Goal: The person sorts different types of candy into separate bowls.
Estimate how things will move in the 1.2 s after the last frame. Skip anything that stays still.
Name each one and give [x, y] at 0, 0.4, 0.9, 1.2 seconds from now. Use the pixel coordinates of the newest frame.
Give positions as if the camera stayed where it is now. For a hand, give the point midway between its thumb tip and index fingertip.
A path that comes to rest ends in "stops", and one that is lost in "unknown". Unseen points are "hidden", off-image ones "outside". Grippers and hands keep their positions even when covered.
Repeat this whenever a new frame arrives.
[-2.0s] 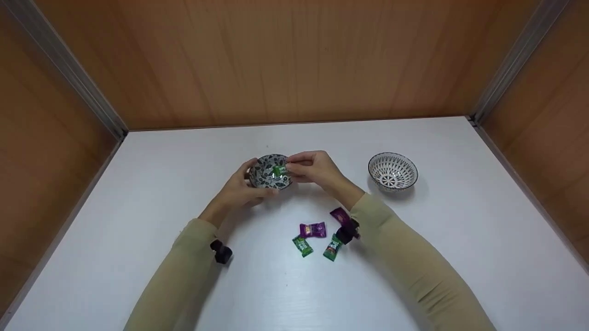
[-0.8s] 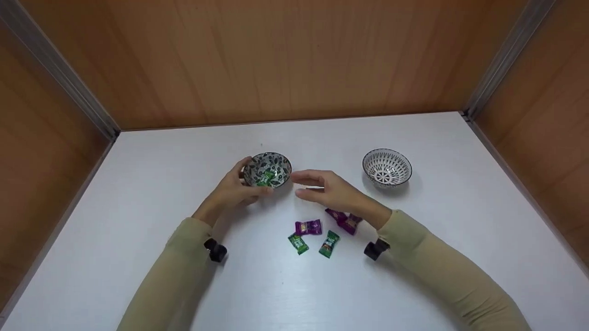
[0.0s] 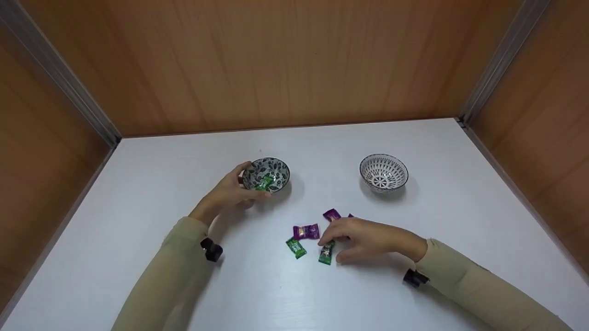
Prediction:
right hand: [325, 254] [321, 253] [321, 257] [315, 246]

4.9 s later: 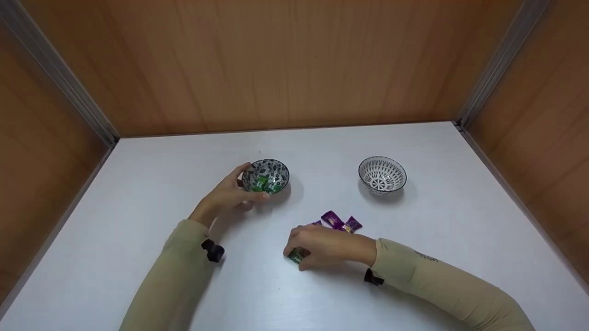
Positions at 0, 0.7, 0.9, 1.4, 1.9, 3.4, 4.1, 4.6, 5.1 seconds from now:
green wrapped candy: [296, 256] [297, 257] [298, 257] [301, 261] [301, 261] [276, 180] [268, 188] stops
right hand: [288, 263] [288, 266] [289, 268] [294, 270] [294, 264] [275, 175] [277, 169] [278, 170] [290, 162]

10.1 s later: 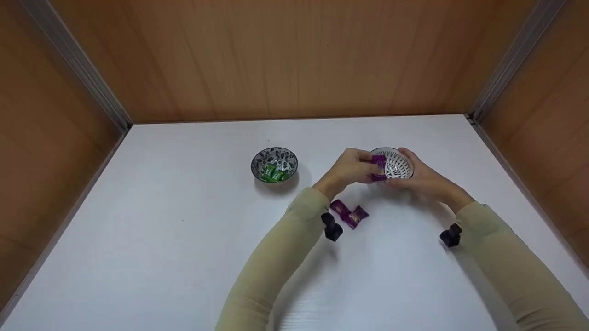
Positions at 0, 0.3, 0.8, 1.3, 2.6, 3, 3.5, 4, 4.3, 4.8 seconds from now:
purple wrapped candy: [341, 210] [341, 210] [341, 210] [341, 210] [338, 203] [338, 203] [340, 201] [351, 191] [360, 182] [379, 167]
left hand: [378, 168] [382, 163] [381, 160] [370, 168] [338, 209] [339, 210] [341, 208] [352, 197] [363, 185] [377, 163]

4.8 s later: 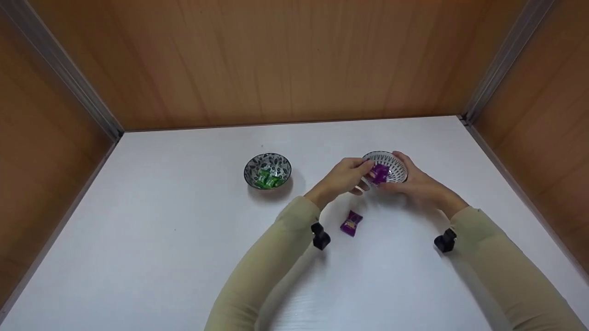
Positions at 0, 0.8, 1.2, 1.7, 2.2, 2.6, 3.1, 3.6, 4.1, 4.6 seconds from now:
purple wrapped candy: [352, 223] [352, 223] [352, 223] [352, 223] [352, 232] [351, 231] [352, 227] [360, 205] [376, 175] [384, 170]
left hand: [371, 168] [374, 161] [370, 161] [366, 175] [359, 214] [352, 228] [351, 230] [358, 206] [369, 175] [375, 161]

